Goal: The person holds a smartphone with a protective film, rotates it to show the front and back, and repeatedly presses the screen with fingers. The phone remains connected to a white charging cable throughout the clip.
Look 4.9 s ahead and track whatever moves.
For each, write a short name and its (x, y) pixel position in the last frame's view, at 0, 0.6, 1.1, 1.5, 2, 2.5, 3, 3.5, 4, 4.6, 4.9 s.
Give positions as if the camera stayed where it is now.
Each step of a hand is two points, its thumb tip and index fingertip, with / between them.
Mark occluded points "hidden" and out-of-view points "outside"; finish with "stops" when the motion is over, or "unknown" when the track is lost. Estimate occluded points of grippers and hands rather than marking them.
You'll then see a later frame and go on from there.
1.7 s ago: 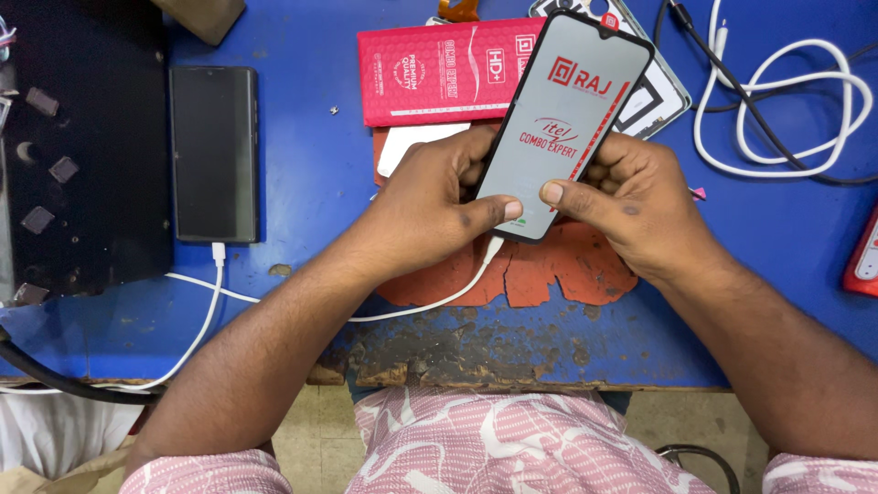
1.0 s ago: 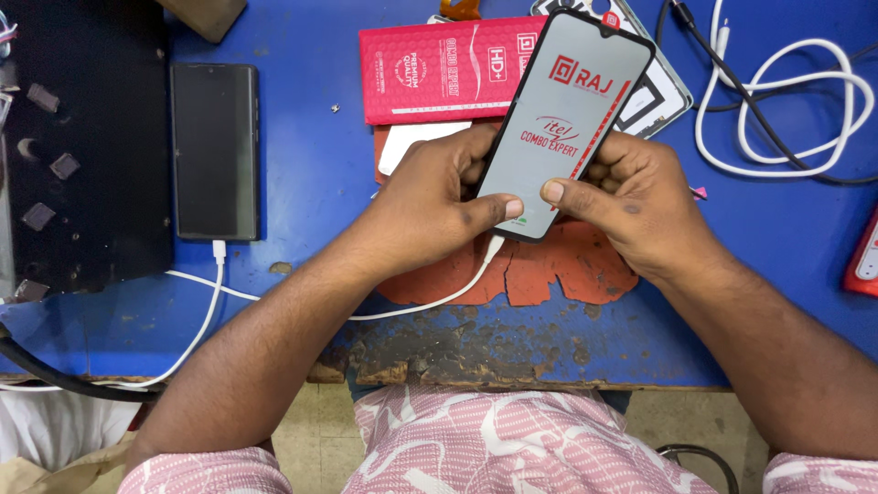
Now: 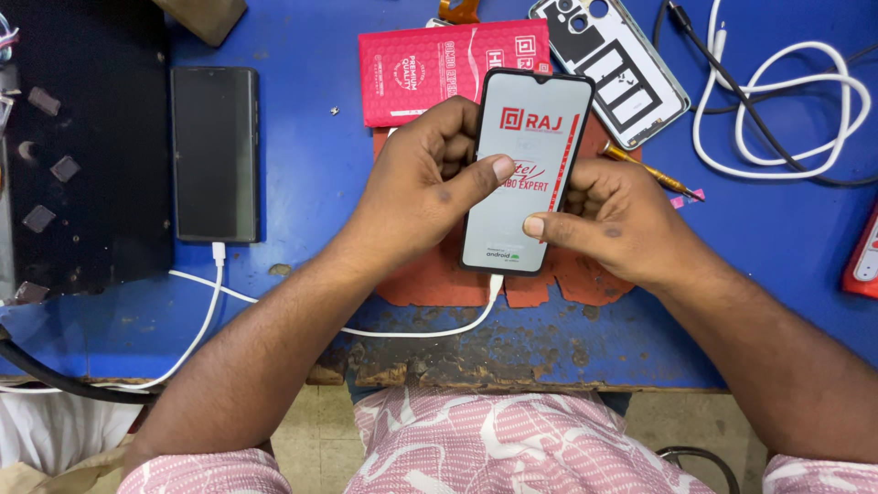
black smartphone with red-printed protective film: (525, 172) (525, 174) (526, 174) (526, 175) (526, 175) (527, 174) (545, 147) (552, 139) stops
left hand: (507, 162)/(504, 141) (507, 165)/(502, 145) (507, 165)/(501, 145) (507, 166)/(501, 146) (506, 166)/(501, 147) (507, 165)/(501, 146) (521, 193)/(522, 150) (519, 212)/(529, 153) stops

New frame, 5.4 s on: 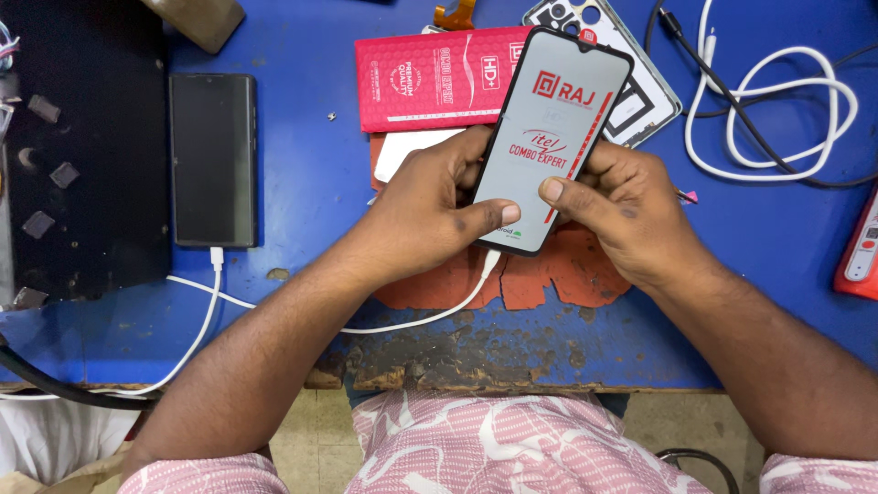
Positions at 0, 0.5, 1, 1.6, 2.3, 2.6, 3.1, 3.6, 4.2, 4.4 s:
left hand: (515, 212)/(527, 151) (514, 212)/(525, 154) (514, 212)/(525, 154) (513, 212)/(525, 152) (514, 212)/(525, 154) (514, 212)/(525, 154) (515, 210)/(524, 150) (505, 189)/(507, 130) (503, 187)/(505, 107) (502, 189)/(504, 110)

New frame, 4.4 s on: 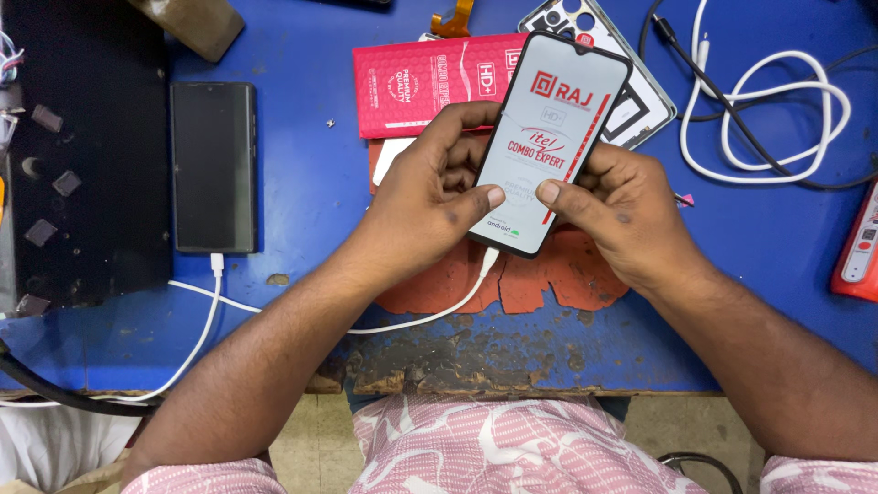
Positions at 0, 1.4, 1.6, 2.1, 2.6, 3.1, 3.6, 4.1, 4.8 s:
black smartphone with red-printed protective film: (546, 143) (543, 145) (543, 145) (542, 145) (537, 141) (531, 134) (527, 140) (519, 144) (497, 137)
left hand: (499, 193)/(501, 115) (499, 188)/(494, 96) (500, 188)/(495, 95) (499, 188)/(494, 96) (498, 185)/(487, 92) (493, 181)/(481, 127) (504, 178)/(481, 129) (506, 173)/(486, 130) (470, 144)/(503, 148)
right hand: (545, 189)/(533, 169) (543, 190)/(530, 167) (544, 189)/(530, 165) (542, 191)/(530, 165) (543, 192)/(528, 164) (553, 195)/(528, 153) (578, 200)/(530, 156) (574, 219)/(531, 155) (526, 237)/(512, 157)

